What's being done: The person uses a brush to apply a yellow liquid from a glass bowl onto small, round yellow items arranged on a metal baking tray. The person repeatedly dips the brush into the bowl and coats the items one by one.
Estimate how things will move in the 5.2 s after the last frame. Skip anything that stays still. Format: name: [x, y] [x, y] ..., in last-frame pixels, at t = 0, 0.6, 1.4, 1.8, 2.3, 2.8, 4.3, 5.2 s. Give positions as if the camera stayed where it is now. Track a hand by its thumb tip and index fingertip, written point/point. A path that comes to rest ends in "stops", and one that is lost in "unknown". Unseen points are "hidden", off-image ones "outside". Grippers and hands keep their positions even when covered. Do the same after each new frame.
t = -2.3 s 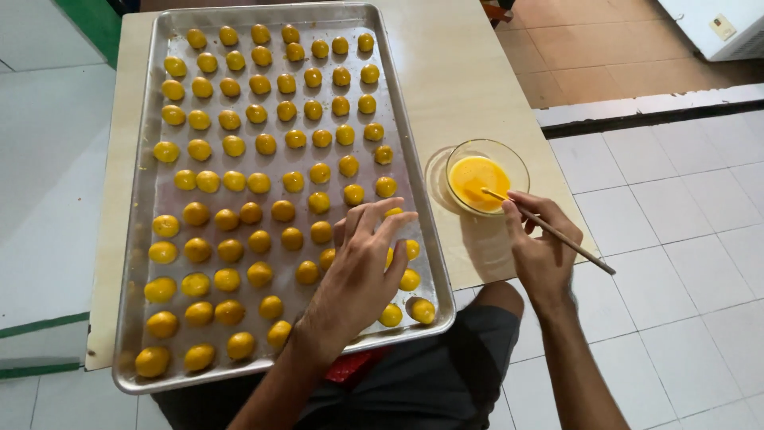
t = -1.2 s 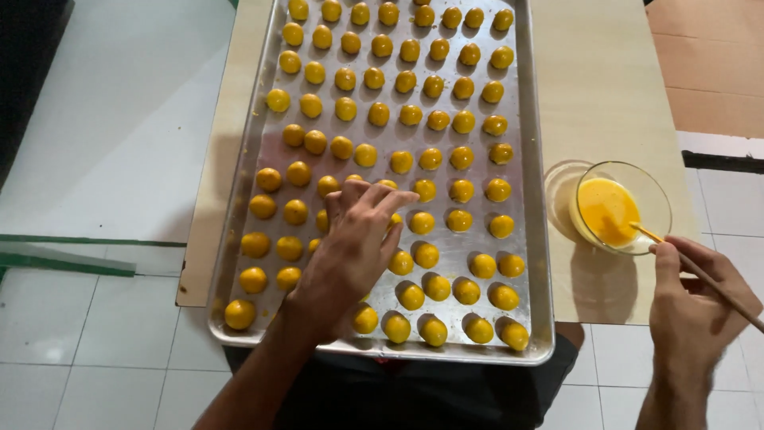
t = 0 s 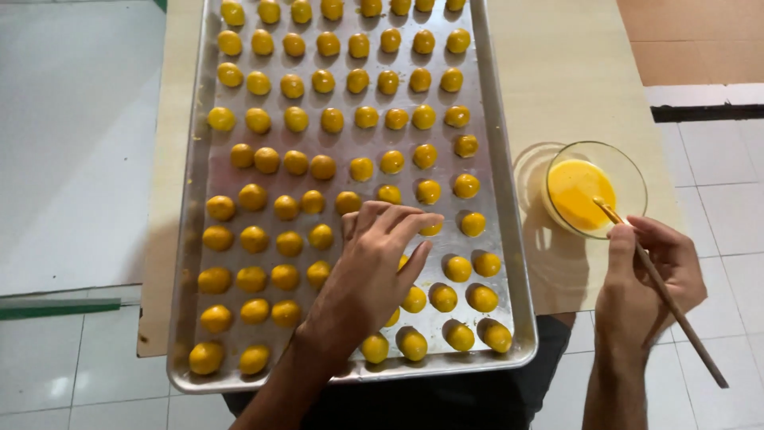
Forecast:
wooden-handled brush: [659, 288] [659, 293] [486, 279] [476, 269] [481, 274] [479, 262] [483, 225] [447, 221]
left hand: [431, 245]/[441, 224] [430, 244]/[444, 223] [359, 250]/[369, 225] [380, 252]/[380, 224] [391, 245]/[383, 215] [390, 245]/[381, 216] [386, 238]/[383, 213] [382, 239]/[366, 190]
right hand: [626, 226]/[634, 220] [618, 229]/[623, 220] [418, 246]/[416, 234] [413, 246]/[406, 233] [415, 254]/[409, 239] [415, 246]/[405, 231] [411, 219]/[407, 211] [382, 233]/[377, 228]

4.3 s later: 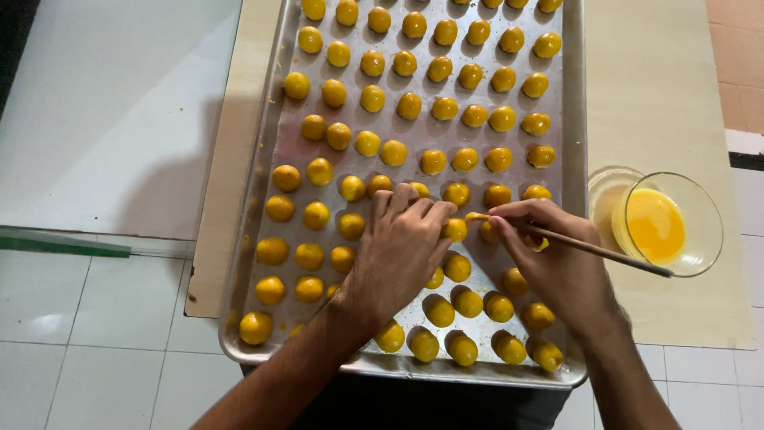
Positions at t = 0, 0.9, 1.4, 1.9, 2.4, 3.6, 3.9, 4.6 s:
wooden-handled brush: [568, 242] [532, 231] [544, 264] [544, 275] [550, 280] [547, 306] [554, 291] [568, 264]
left hand: [452, 237]/[454, 211] [447, 238]/[446, 185] [422, 243]/[450, 222] [424, 232]/[459, 238] [432, 227]/[459, 239] [438, 234]/[470, 233] [420, 238]/[471, 231] [426, 226]/[442, 229]
right hand: [487, 223]/[484, 214] [455, 232]/[452, 226] [463, 250]/[463, 240] [470, 257]/[470, 252] [478, 261]/[477, 253] [496, 277]/[482, 262] [503, 270]/[492, 253] [491, 250]/[491, 240]

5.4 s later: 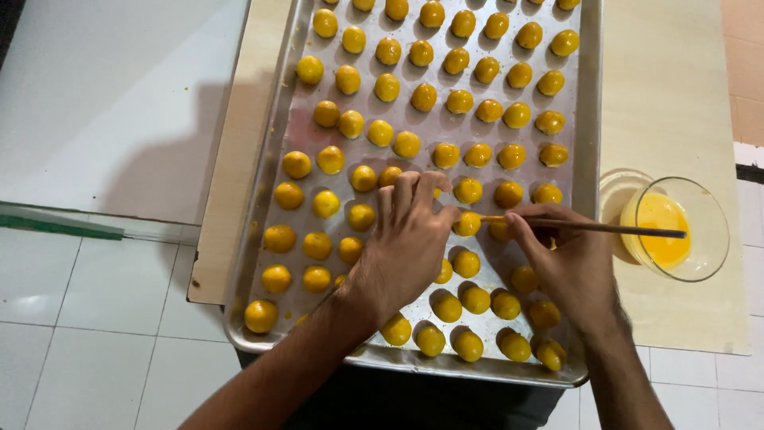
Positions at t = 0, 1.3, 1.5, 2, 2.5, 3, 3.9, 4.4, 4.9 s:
wooden-handled brush: [579, 226] [546, 284] [561, 288] [584, 280] [595, 296] [606, 302] outside [759, 307] outside
left hand: [435, 222]/[448, 223] [430, 221]/[446, 222] [431, 235]/[468, 224] [421, 239]/[468, 217] [436, 225]/[467, 215] [410, 223]/[452, 186] [581, 278]/[622, 264] [619, 283]/[667, 270] [616, 278]/[655, 262]
right hand: [501, 215]/[502, 213] [484, 262]/[476, 250] [501, 269]/[489, 257] [519, 261]/[507, 246] [515, 268]/[519, 248] [525, 261]/[531, 250] [706, 275]/[712, 271] [700, 266]/[704, 268] [697, 253]/[708, 262]

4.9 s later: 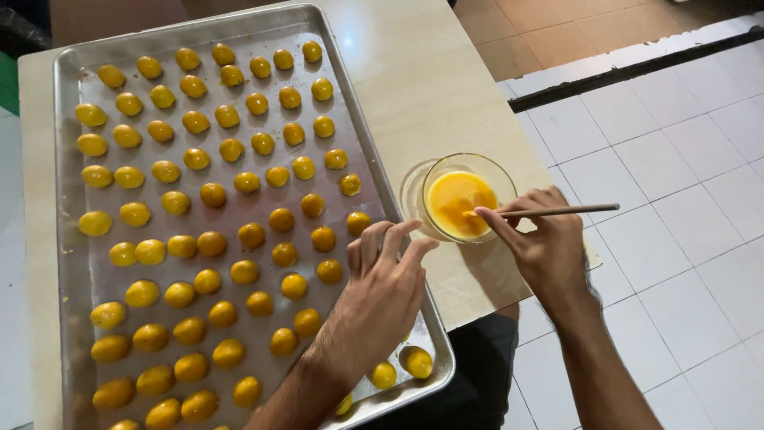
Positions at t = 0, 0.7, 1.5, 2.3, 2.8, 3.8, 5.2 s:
wooden-handled brush: [541, 211] [559, 246] [537, 263] [542, 263] [551, 265] [325, 318] [304, 345]
left hand: [413, 275]/[434, 247] [402, 271]/[419, 246] [404, 270]/[419, 245] [393, 278]/[407, 249] [378, 286]/[392, 255] [236, 320]/[237, 296] [220, 323]/[242, 284]
right hand: [477, 217]/[490, 220] [491, 223]/[493, 211] [482, 237]/[481, 225] [488, 232]/[490, 226] [493, 228]/[496, 221] [273, 319]/[266, 311] [259, 336]/[240, 329]

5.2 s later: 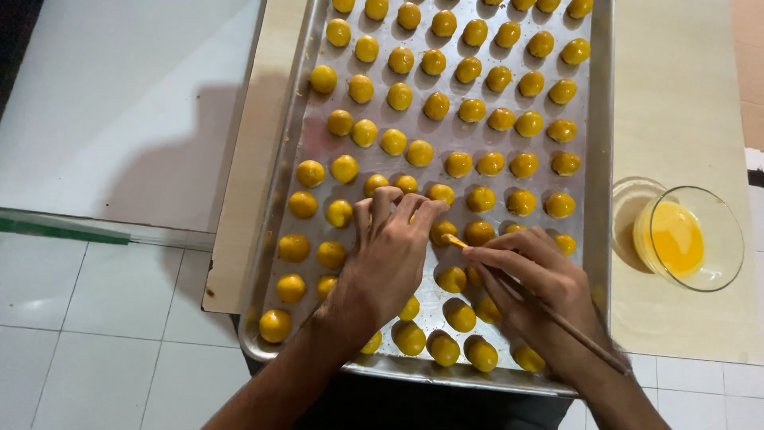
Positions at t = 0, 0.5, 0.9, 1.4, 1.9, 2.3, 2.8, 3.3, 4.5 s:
wooden-handled brush: [536, 303] [526, 309] [518, 309] [514, 303] [518, 302] [562, 293] [550, 298] [549, 284] [572, 260]
left hand: [406, 234]/[444, 209] [407, 238]/[448, 220] [417, 243]/[449, 220] [406, 240]/[446, 221] [404, 241]/[445, 220] [403, 243]/[445, 225] [421, 239]/[445, 227] [422, 243]/[453, 226] [429, 235]/[450, 224]
right hand: [475, 270]/[463, 255] [466, 279]/[452, 260] [462, 285]/[449, 267] [455, 277]/[443, 262] [462, 277]/[446, 262] [492, 265]/[482, 249] [483, 275]/[473, 265] [483, 270]/[477, 257] [494, 241]/[491, 227]

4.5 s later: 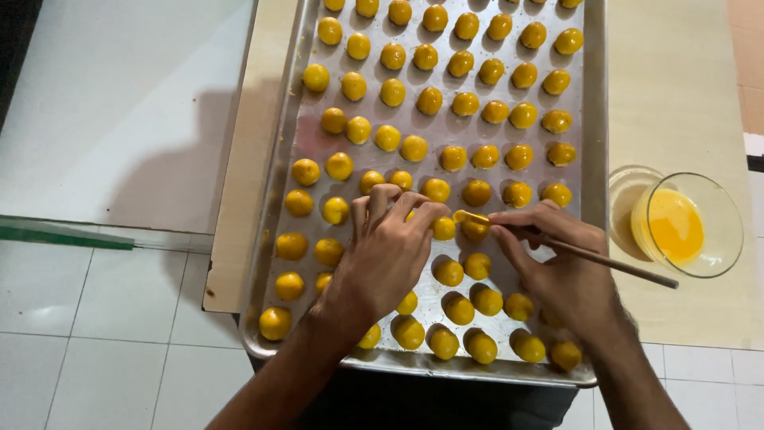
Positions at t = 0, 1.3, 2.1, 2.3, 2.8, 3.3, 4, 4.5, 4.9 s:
wooden-handled brush: [567, 248] [534, 283] [559, 273] [569, 273] [563, 278] [548, 281] [558, 283] [551, 282] [558, 282]
left hand: [426, 229]/[446, 217] [407, 230]/[442, 213] [402, 236]/[438, 209] [402, 234]/[437, 205] [402, 235]/[438, 206] [402, 234]/[437, 207] [401, 234]/[437, 207] [403, 234]/[437, 206] [408, 239]/[443, 214]
right hand: [489, 232]/[486, 219] [474, 267]/[456, 253] [489, 266]/[479, 246] [494, 262]/[487, 244] [495, 264]/[480, 247] [480, 268]/[470, 250] [488, 266]/[479, 252] [482, 269]/[476, 254] [487, 261]/[482, 249]

